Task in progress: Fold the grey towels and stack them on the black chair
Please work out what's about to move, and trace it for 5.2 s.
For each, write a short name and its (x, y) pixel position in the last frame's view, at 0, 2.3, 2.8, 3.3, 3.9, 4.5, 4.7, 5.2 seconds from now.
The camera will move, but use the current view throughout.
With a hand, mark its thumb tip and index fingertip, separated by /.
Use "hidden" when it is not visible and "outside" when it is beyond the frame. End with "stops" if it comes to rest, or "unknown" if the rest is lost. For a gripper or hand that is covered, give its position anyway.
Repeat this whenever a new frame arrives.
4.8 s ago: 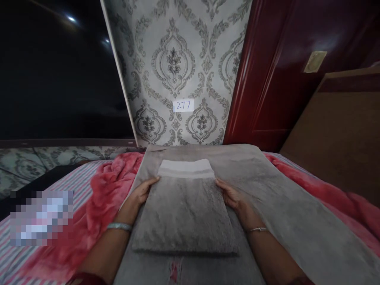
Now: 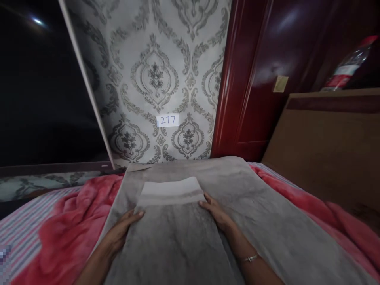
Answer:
small folded grey towel with white band: (171, 234) (239, 198) outside hidden hidden hidden hidden hidden

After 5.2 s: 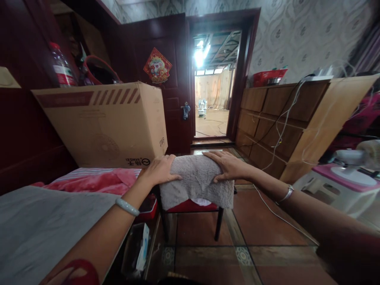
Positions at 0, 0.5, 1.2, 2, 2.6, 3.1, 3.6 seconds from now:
left hand: (180, 177)/(176, 162) (188, 179)/(185, 158) (185, 179)/(184, 157) (184, 178)/(179, 157) unknown
right hand: (212, 183)/(203, 153) (214, 179)/(209, 153) (215, 177)/(210, 155) (201, 176)/(197, 158) unknown

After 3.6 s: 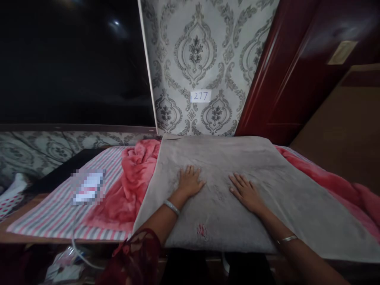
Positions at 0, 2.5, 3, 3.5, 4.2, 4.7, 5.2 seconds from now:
large grey towel with pink patch: (226, 184) (209, 183) (214, 185) (222, 176) stops
right hand: (230, 188)/(228, 177) (274, 142)/(274, 144) (276, 141)/(277, 144) (276, 142)/(276, 144) (234, 149)/(231, 142) unknown

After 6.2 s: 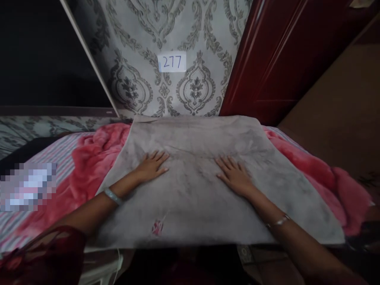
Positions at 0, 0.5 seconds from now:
left hand: (168, 169)/(169, 156) (130, 197)/(131, 180)
right hand: (216, 173)/(215, 161) (253, 197)/(252, 183)

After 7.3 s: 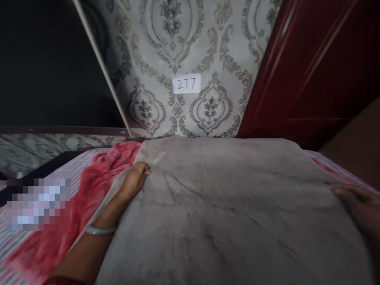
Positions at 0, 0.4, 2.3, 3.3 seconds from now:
large grey towel with pink patch: (229, 218) (223, 212) (213, 212) (218, 227)
left hand: (148, 171)/(147, 174) (141, 169)/(138, 170) unknown

